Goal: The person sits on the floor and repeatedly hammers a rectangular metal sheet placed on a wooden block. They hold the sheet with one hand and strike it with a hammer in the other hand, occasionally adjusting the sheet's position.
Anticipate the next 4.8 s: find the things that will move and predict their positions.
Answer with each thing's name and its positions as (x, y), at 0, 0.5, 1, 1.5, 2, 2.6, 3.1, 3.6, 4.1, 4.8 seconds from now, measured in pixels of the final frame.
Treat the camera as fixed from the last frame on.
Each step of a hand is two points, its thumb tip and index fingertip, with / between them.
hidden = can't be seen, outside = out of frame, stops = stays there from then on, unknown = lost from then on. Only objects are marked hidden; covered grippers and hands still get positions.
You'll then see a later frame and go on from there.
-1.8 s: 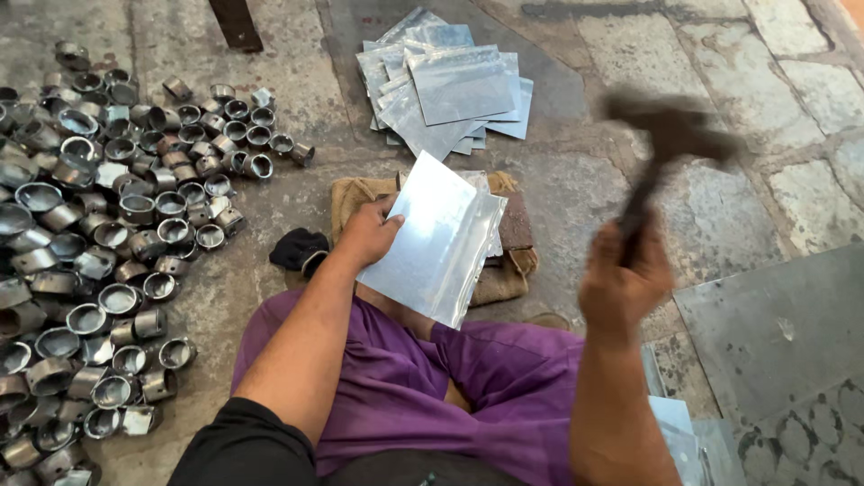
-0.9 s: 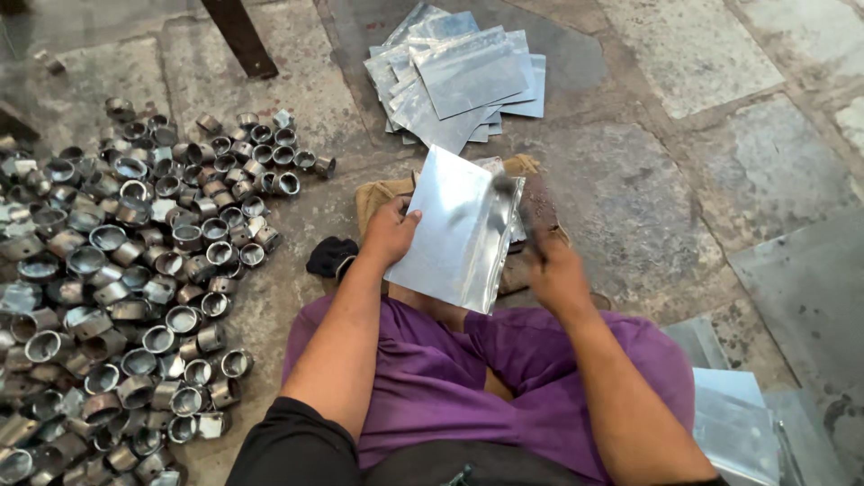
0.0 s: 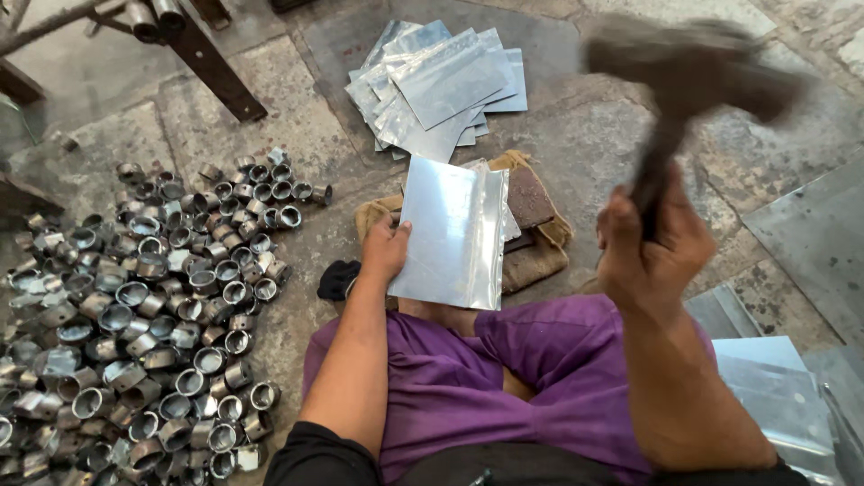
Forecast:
rectangular metal sheet with logo: (451, 234) (451, 233) (450, 226) (450, 225) (451, 221) (447, 219) (443, 215) (440, 210) (434, 207) (430, 203)
ball-peen hammer: (675, 121) (549, 162) (518, 197) (500, 228) (547, 218) (552, 228) (658, 201) (569, 181) (511, 198) (518, 228)
left hand: (407, 223)/(407, 221) (407, 221)/(406, 219) (403, 217)/(404, 215) (402, 217)/(406, 215) (402, 216)/(404, 215) (397, 213)/(400, 213) (394, 210)/(399, 210) (389, 208)/(392, 208) (384, 205)/(389, 205) (377, 202)/(382, 203)
right hand: (614, 210)/(629, 167) (559, 229)/(570, 200) (533, 240)/(546, 216) (519, 259)/(525, 234) (544, 258)/(551, 234) (541, 263)/(548, 240) (595, 254)/(599, 221) (572, 252)/(578, 217) (534, 253)/(540, 229) (549, 272)/(549, 245)

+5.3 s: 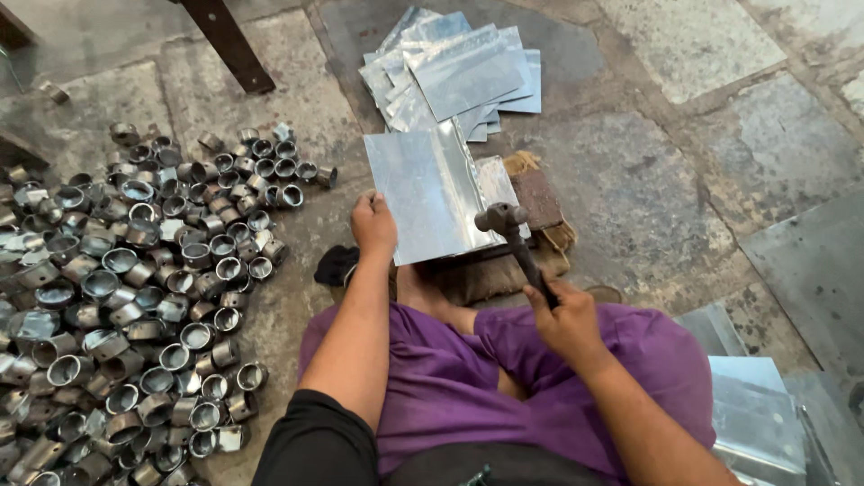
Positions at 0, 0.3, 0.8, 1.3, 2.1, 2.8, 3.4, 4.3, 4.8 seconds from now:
rectangular metal sheet with logo: (429, 193) (426, 198) (448, 163) (438, 211) (430, 187) (426, 187) (429, 187) (434, 193) (436, 196)
ball-peen hammer: (517, 246) (515, 257) (579, 254) (569, 241) (569, 230) (590, 240) (755, 282) (529, 211) (514, 239)
left hand: (379, 195)/(381, 195) (397, 201)/(395, 201) (409, 200)/(410, 195) (406, 214)/(389, 223) (421, 196)/(382, 202) (417, 196)/(374, 189) (420, 200)/(373, 186) (413, 200)/(388, 192) (414, 205)/(392, 197)
right hand: (525, 295)/(533, 288) (531, 292)/(538, 286) (575, 259)/(568, 267) (561, 258)/(557, 261) (553, 277)/(562, 252) (564, 269)/(572, 250) (619, 269)/(638, 241) (538, 262)/(549, 238) (544, 270)/(549, 248)

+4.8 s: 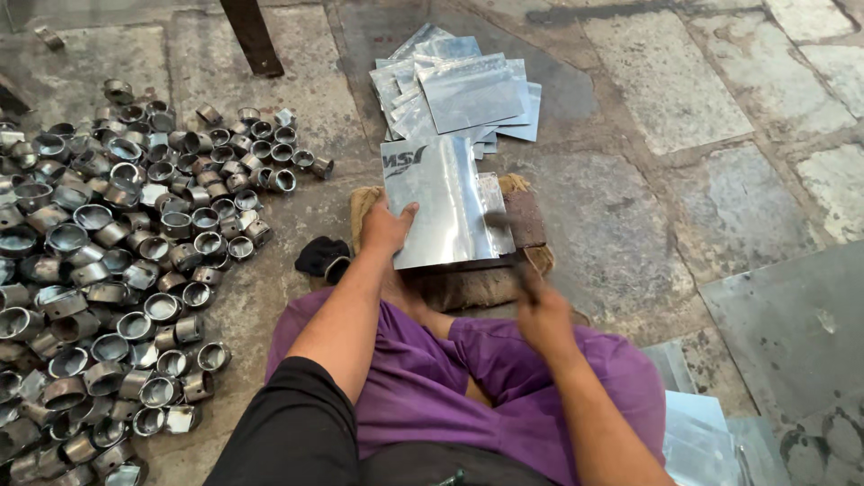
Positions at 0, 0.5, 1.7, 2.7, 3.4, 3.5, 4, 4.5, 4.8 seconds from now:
rectangular metal sheet with logo: (437, 201) (438, 207) (443, 215) (447, 213) (446, 227) (446, 231) (449, 230) (450, 242) (450, 238)
ball-peen hammer: (510, 250) (744, 321) (787, 291) (515, 235) (552, 212) (644, 188) (502, 245) (688, 291) (552, 209)
left hand: (415, 206)/(394, 195) (417, 210)/(396, 200) (426, 216)/(391, 195) (427, 219)/(398, 201) (425, 227)/(400, 205) (425, 230)/(399, 208) (429, 231)/(396, 208) (430, 241)/(393, 207) (428, 239)/(386, 207)
right hand: (534, 283)/(542, 263) (632, 304)/(657, 277) (703, 299)/(730, 256) (521, 277)/(531, 257) (549, 265)/(563, 244) (615, 249)/(629, 224) (522, 267)/(527, 259) (617, 284)/(625, 273) (558, 261)/(575, 240)

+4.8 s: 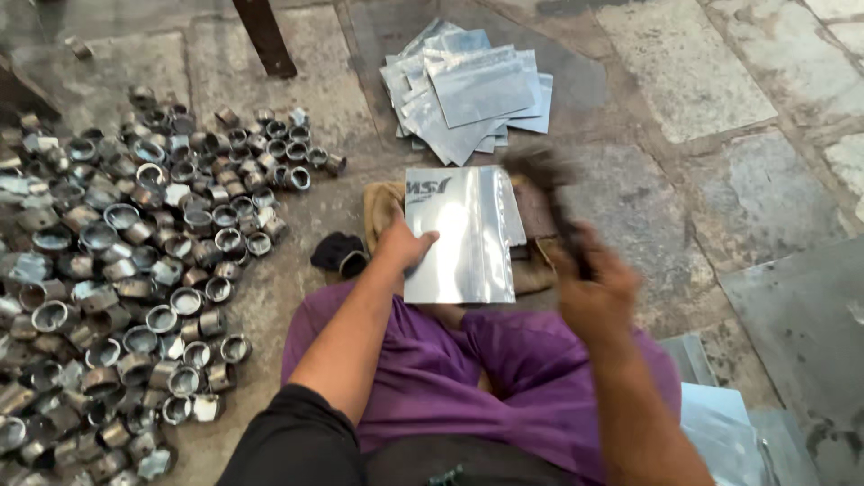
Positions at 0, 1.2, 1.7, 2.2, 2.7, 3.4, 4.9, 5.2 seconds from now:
ball-peen hammer: (553, 203) (518, 232) (653, 248) (800, 271) (648, 147) (697, 147) (517, 151) (505, 208)
left hand: (436, 236)/(394, 204) (432, 240)/(396, 202) (437, 231)/(403, 208) (432, 231)/(399, 205) (431, 231)/(395, 203) (430, 232)/(396, 203) (418, 225)/(406, 219) (414, 222)/(403, 224)
right hand: (560, 256)/(577, 233) (538, 272)/(548, 250) (600, 266)/(621, 247) (693, 268)/(731, 233) (608, 228)/(626, 204) (604, 225)/(619, 198) (528, 208)/(539, 193) (525, 243)/(531, 225)

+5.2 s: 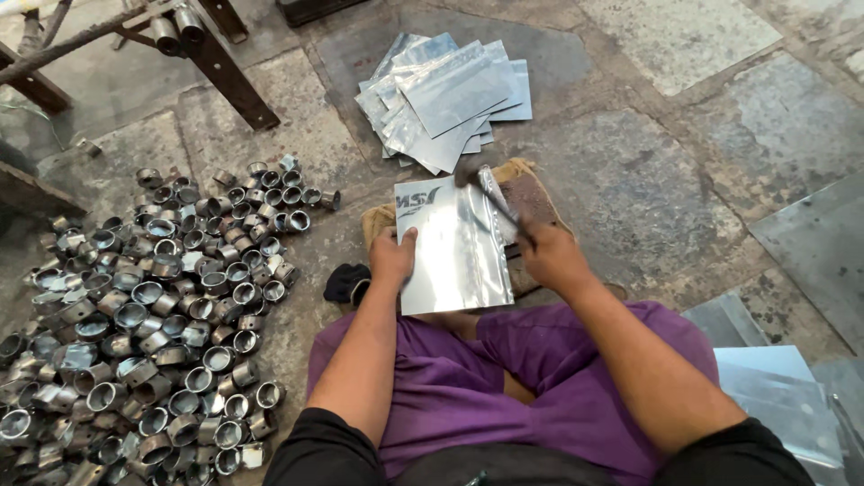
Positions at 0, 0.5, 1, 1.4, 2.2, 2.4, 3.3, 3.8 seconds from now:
rectangular metal sheet with logo: (451, 244) (442, 227) (437, 224) (440, 220) (418, 210) (412, 208) (416, 206) (419, 208)
ball-peen hammer: (490, 197) (535, 191) (499, 254) (502, 271) (563, 244) (581, 226) (533, 239) (780, 257)
left hand: (412, 229)/(403, 233) (401, 219)/(396, 229) (399, 216)/(395, 226) (406, 217)/(396, 221) (384, 215)/(380, 217) (383, 214)/(376, 217) (390, 211)/(381, 209) (392, 210)/(382, 210)
right hand: (519, 227)/(520, 208) (535, 245)/(541, 226) (529, 297)/(531, 273) (529, 310)/(537, 292) (559, 271)/(563, 272) (564, 268)/(569, 262) (535, 266)/(541, 247) (737, 263)/(766, 233)

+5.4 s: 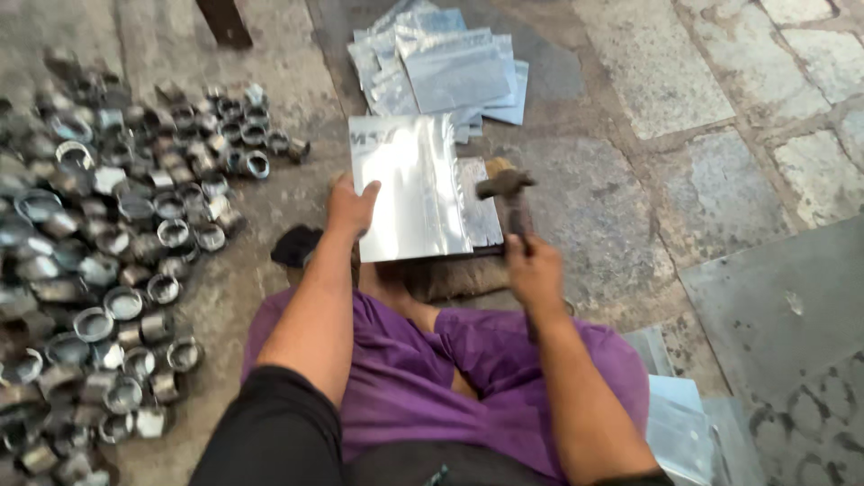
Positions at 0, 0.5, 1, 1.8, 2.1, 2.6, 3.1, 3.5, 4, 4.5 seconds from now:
rectangular metal sheet with logo: (409, 188) (421, 198) (419, 203) (424, 219) (419, 228) (422, 227) (425, 224) (423, 233) (426, 228) (431, 229)
ball-peen hammer: (513, 209) (580, 221) (616, 215) (590, 220) (589, 165) (547, 180) (509, 209) (767, 175) (621, 133) (549, 160)
left hand: (378, 183)/(368, 177) (389, 190)/(384, 183) (388, 191)/(371, 168) (394, 204)/(383, 183) (389, 206)/(383, 189) (393, 208)/(386, 186) (394, 209)/(387, 192) (394, 212)/(389, 197) stops
right hand: (517, 233)/(522, 234) (566, 249)/(568, 236) (574, 250)/(577, 234) (552, 242)/(560, 226) (579, 212)/(592, 191) (547, 211)/(559, 197) (525, 229)/(533, 209) (663, 208)/(667, 191) (586, 187)/(596, 171) (537, 202)/(549, 182)

